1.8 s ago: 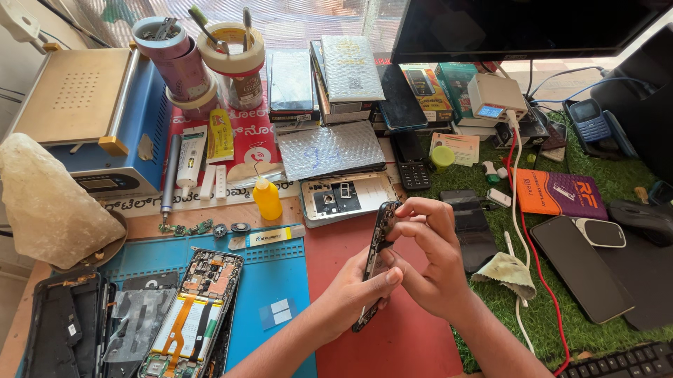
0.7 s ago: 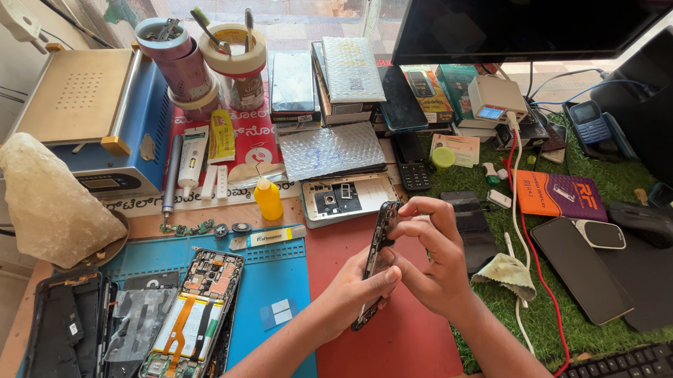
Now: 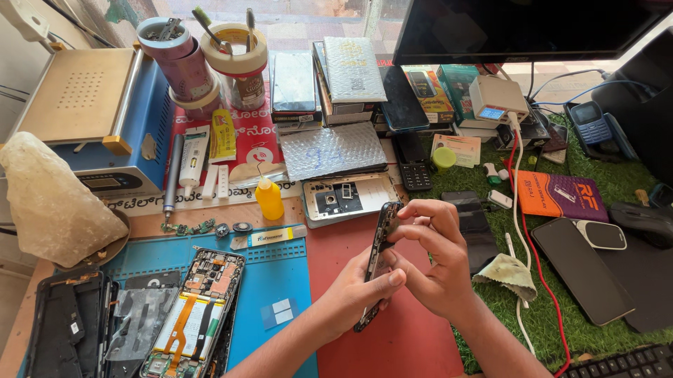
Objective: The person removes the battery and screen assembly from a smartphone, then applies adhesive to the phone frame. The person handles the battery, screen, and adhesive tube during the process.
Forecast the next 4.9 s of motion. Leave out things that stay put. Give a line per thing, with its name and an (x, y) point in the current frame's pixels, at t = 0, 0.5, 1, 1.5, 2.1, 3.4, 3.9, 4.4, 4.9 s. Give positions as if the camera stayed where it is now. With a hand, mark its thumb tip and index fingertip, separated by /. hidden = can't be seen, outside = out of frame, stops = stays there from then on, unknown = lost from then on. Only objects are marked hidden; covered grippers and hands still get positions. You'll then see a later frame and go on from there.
black smartphone frame: (376, 264) (377, 266) (377, 265) (339, 240) (338, 241) (339, 238) (348, 241) (362, 245) (360, 234)
left hand: (400, 273)/(398, 269) (402, 275)/(400, 272) (395, 268)/(398, 269) (320, 216)/(355, 207) (324, 217)/(354, 212) (322, 214)/(359, 215) (329, 224)/(363, 210) (363, 239)/(383, 218) (371, 235)/(371, 205)
right hand: (388, 254)/(392, 237) (388, 254)/(394, 237) (391, 257)/(403, 242) (376, 285)/(376, 273) (370, 283)/(371, 276) (373, 290)/(358, 266) (374, 251)/(376, 224) (377, 245)/(381, 222) (368, 271)/(369, 242)

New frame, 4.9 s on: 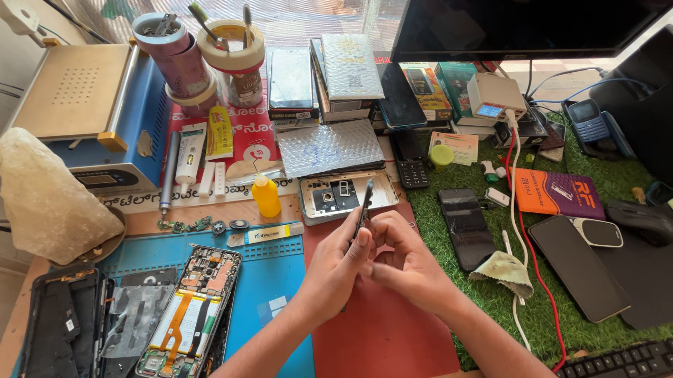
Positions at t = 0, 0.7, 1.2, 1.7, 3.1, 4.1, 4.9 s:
black smartphone frame: (357, 231) (347, 240) (347, 240) (348, 240) (344, 239) (342, 236) (347, 240)
white-labelled phone battery: hidden (351, 253) (352, 251) (351, 250) (348, 247) (354, 247) (456, 197)
left hand: (368, 233)/(369, 203) (336, 214)/(372, 226) (336, 211)/(370, 232) (333, 211)/(369, 229) (326, 213)/(363, 218) (329, 219)/(367, 228) (331, 220)/(358, 203)
right hand: (365, 269)/(366, 240) (355, 287)/(364, 256) (356, 285)/(365, 264) (356, 286)/(363, 266) (357, 288)/(358, 272) (348, 274)/(359, 237) (439, 210)/(478, 179)

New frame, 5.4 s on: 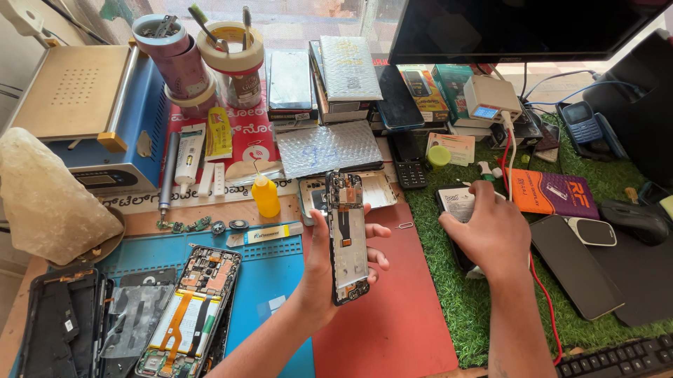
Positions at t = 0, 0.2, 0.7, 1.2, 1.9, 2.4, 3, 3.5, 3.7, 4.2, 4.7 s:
black smartphone frame: (348, 238) (350, 240) (352, 241) (356, 237) (359, 232) (366, 225) (382, 216) stops
left hand: (311, 214)/(369, 209) (322, 213)/(371, 209) (330, 223)/(365, 207) (327, 223)/(368, 211) (320, 218)/(368, 212) (314, 219)/(354, 204) (322, 222)/(369, 215) (324, 221)/(372, 216) (322, 222)/(365, 214) (314, 222)/(360, 213) (368, 243)/(361, 211)
right hand: (446, 216)/(476, 188) (417, 211)/(432, 197) (359, 273)/(369, 227) (360, 270)/(375, 228) (361, 266)/(373, 227) (364, 261)/(380, 226) (379, 250)/(397, 215) (384, 258)/(392, 216) (388, 260)/(388, 217) (386, 263)/(391, 223) (390, 263)/(391, 225)

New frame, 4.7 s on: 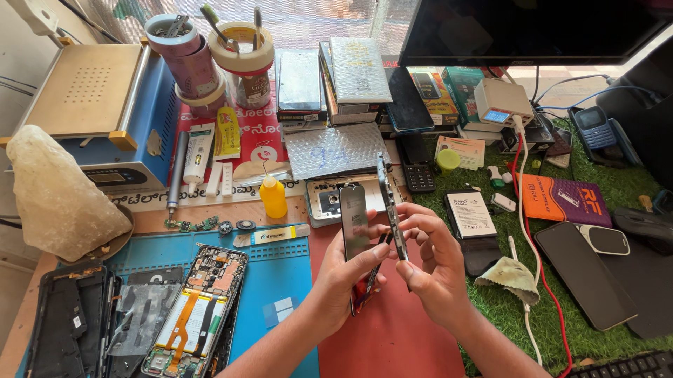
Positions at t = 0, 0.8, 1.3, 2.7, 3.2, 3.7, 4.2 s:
black smartphone frame: (392, 217) (428, 204) (430, 204) (394, 300) stops
phone screen with orange flex cable: (357, 244) (349, 245) (348, 243) (357, 245) (359, 239) (349, 239) (341, 235)
left hand: (379, 245)/(372, 213) (346, 225)/(373, 211) (337, 218)/(371, 206) (345, 227)/(384, 213) (362, 234)/(385, 212) (343, 243)/(375, 197) (307, 210)/(371, 193)
right hand: (401, 265)/(403, 227) (438, 241)/(440, 193) (441, 214)/(437, 189) (408, 236)/(399, 230) (467, 301)/(407, 290) (393, 299)/(385, 292) (394, 286)/(389, 276)

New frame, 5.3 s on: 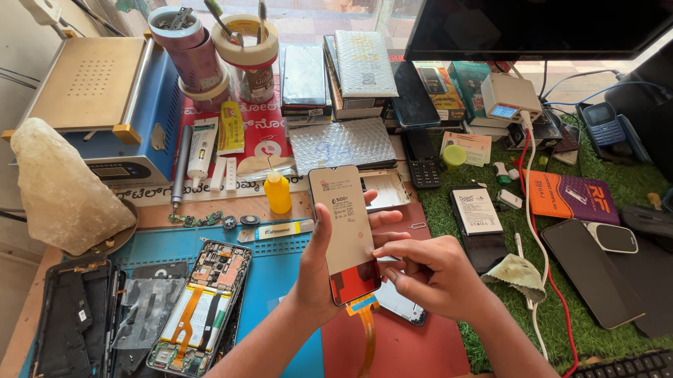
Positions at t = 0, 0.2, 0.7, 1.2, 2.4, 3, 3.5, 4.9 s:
phone screen with orange flex cable: (345, 234) (346, 234) (346, 236) (346, 236) (346, 236) (344, 234) (349, 230) (365, 226)
left hand: (313, 207)/(374, 193) (318, 206)/(372, 194) (319, 211)/(370, 197) (320, 213)/(369, 195) (320, 212)/(369, 195) (317, 210)/(367, 189) (316, 209)/(369, 194) (379, 233)/(390, 225)
right hand: (401, 277)/(378, 252) (396, 280)/(381, 253) (390, 282)/(378, 261) (388, 285)/(379, 272) (384, 284)/(378, 270) (384, 264)/(387, 250) (388, 262)/(376, 260) (399, 248)/(392, 256)

